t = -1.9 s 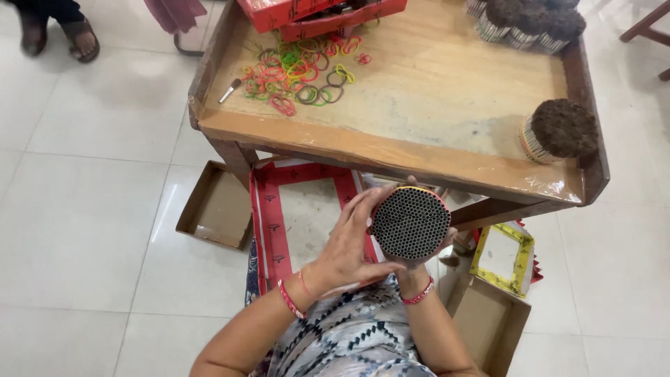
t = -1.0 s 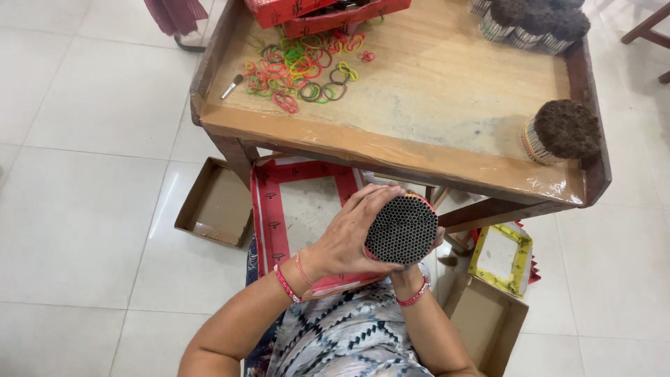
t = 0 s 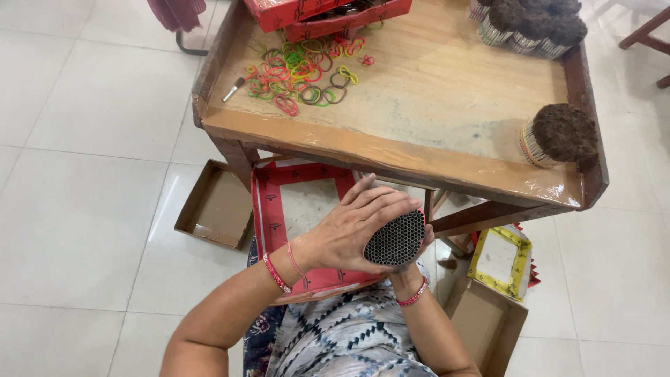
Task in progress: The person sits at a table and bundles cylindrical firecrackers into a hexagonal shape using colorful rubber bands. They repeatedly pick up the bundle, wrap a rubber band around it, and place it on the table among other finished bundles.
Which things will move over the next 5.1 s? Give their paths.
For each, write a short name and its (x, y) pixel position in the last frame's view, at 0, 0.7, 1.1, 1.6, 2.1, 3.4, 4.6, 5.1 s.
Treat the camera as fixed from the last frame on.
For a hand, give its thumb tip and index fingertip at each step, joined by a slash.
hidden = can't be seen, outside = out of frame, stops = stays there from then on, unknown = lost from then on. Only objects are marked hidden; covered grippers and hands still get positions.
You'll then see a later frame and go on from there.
left hand: (394, 270)/(414, 201) (391, 271)/(416, 207) (388, 266)/(387, 189) (398, 271)/(377, 193) (391, 269)/(388, 195) (380, 274)/(393, 194) (387, 268)/(375, 202) (388, 270)/(391, 200)
right hand: (432, 225)/(395, 197) (429, 224)/(399, 195) (455, 225)/(397, 184) (446, 228)/(402, 189) (440, 224)/(399, 199) (436, 220)/(392, 197) (443, 228)/(397, 193) (436, 226)/(391, 197)

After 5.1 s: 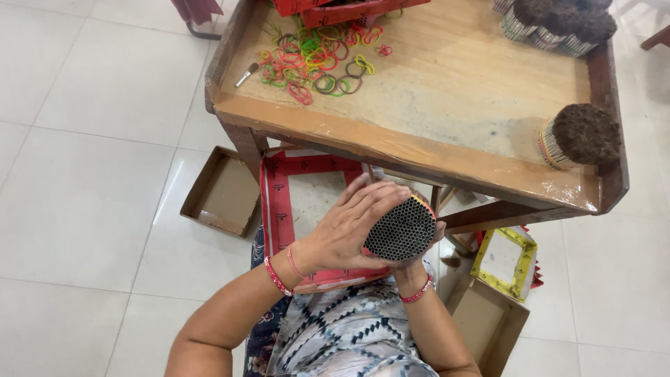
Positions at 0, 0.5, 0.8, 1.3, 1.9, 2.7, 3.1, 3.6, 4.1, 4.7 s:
left hand: (397, 265)/(405, 193) (398, 256)/(390, 182) (389, 269)/(398, 184) (387, 267)/(399, 193) (386, 270)/(412, 198) (387, 269)/(371, 195) (389, 274)/(380, 192) (401, 271)/(378, 189) (394, 262)/(373, 190) (382, 266)/(378, 195)
right hand: (445, 222)/(400, 190) (440, 221)/(400, 192) (440, 223)/(402, 194) (432, 221)/(399, 198) (428, 221)/(396, 194) (439, 216)/(395, 194) (440, 220)/(395, 197) (440, 233)/(398, 190) (445, 212)/(399, 183) (434, 214)/(390, 193)

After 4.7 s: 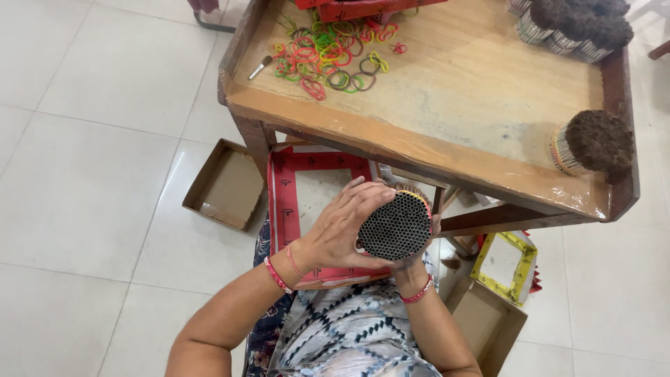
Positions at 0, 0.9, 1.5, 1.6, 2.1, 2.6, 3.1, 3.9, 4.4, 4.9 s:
round bundle of white and brown tubes: (396, 223) (402, 216) (401, 218) (400, 216) (408, 215) (419, 202) (458, 98) (447, 171) (424, 204) (415, 207)
left hand: (389, 264)/(390, 192) (393, 257)/(378, 181) (393, 258)/(388, 188) (392, 258)/(382, 181) (394, 257)/(368, 181) (393, 238)/(364, 163) (363, 207)/(354, 166) (419, 227)/(404, 143) (416, 247)/(411, 160) (410, 248)/(423, 171)
right hand: (441, 214)/(397, 191) (451, 204)/(398, 179) (449, 206)/(400, 182) (447, 207)/(400, 186) (460, 207)/(402, 175) (468, 201)/(414, 161) (435, 122)/(465, 69) (504, 165)/(445, 134) (474, 196)/(427, 170) (460, 195)/(423, 176)

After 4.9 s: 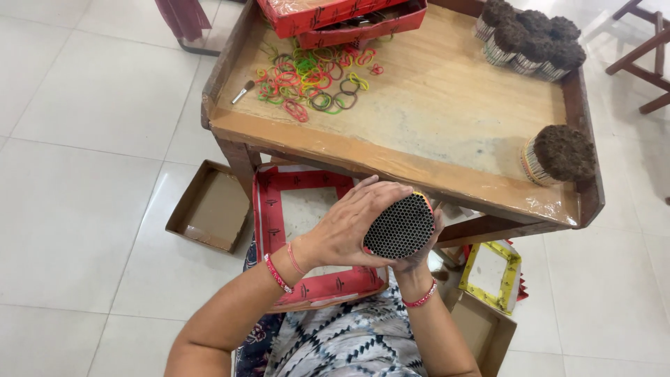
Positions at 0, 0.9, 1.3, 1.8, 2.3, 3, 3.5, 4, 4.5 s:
round bundle of white and brown tubes: (400, 224) (401, 222) (394, 218) (445, 129) (453, 120) (431, 193) (412, 238) (427, 229) (433, 221)
yellow rubber band: (358, 82) (358, 82) (358, 82) (358, 82) (377, 108) (411, 153) (365, 200) (421, 196) (422, 252)
left hand: (396, 265)/(406, 190) (392, 265)/(381, 188) (387, 263)/(379, 183) (344, 194)/(335, 153) (369, 75)/(373, 70) (399, 157)/(412, 142) (355, 209)/(365, 185) (423, 272)/(439, 199) (421, 277)/(425, 258)
right hand: (442, 210)/(407, 193) (446, 211)/(406, 192) (438, 205)/(402, 186) (426, 149)/(450, 103) (432, 133)/(463, 96) (486, 193)/(437, 158) (464, 234)/(400, 205) (433, 244)/(413, 210) (485, 230)/(454, 199)

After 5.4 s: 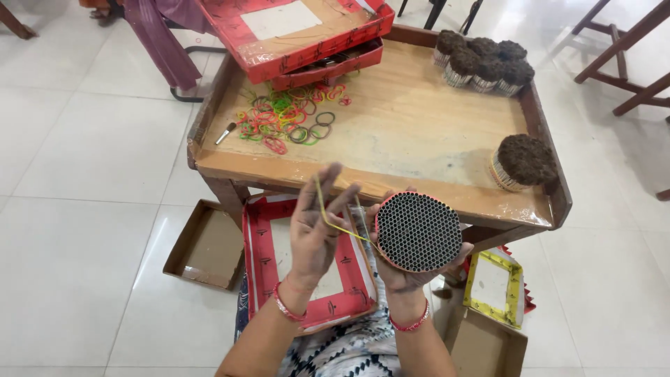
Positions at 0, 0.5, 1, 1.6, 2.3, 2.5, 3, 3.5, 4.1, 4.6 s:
round bundle of white and brown tubes: (418, 231) (407, 233) (380, 249) (420, 153) (410, 149) (424, 169) (395, 260) (399, 281) (399, 284) (395, 252)
yellow rubber band: (329, 219) (372, 231) (367, 234) (398, 156) (395, 156) (410, 168) (394, 254) (400, 259) (399, 257) hidden
pink rubber band: hidden hidden hidden hidden hidden (368, 129) (369, 220) (344, 232) (344, 250) (383, 230)
left hand: (326, 207)/(316, 170) (389, 278)/(371, 194) (376, 255)/(372, 203) (348, 212)/(345, 209) (341, 102)/(346, 101) (366, 127)/(369, 123) (366, 223)/(366, 212) (339, 232)/(344, 229) (319, 233)/(326, 244) (390, 295)/(395, 235)
right hand: (474, 248)/(415, 194) (386, 290)/(436, 204) (359, 284)/(389, 231) (407, 189)/(417, 118) (399, 171)/(413, 125) (410, 194)/(412, 145) (408, 290)/(380, 224) (441, 298)/(376, 248) (439, 285)/(369, 252) (406, 274)/(399, 233)

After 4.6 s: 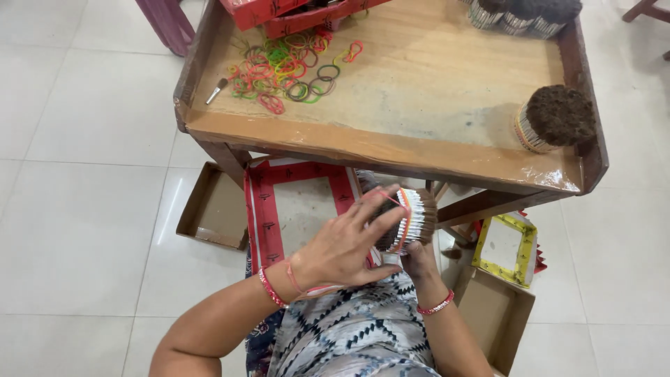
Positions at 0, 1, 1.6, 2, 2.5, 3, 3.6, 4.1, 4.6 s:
round bundle of white and brown tubes: (403, 221) (449, 189) (430, 213) (419, 206) (407, 214) (388, 220) (421, 102) (429, 99) (438, 73)
pink rubber band: (390, 198) (442, 236) (340, 185) (377, 204) (374, 195) (373, 215) (407, 109) (416, 116) (417, 83)
left hand: (395, 267)/(403, 205) (385, 294)/(378, 282) (342, 184)/(331, 132) (399, 257)/(377, 159) (388, 250)/(376, 165) (365, 191)/(377, 176) (350, 192)/(349, 188) (358, 202)/(358, 198) (342, 216)/(342, 213)
right hand: (414, 244)/(409, 199) (494, 196)/(467, 162) (475, 244)/(428, 173) (397, 247)/(454, 167) (372, 251)/(421, 185) (366, 260)/(389, 193) (418, 137)/(417, 68) (407, 103)/(418, 71) (418, 105)/(441, 46)

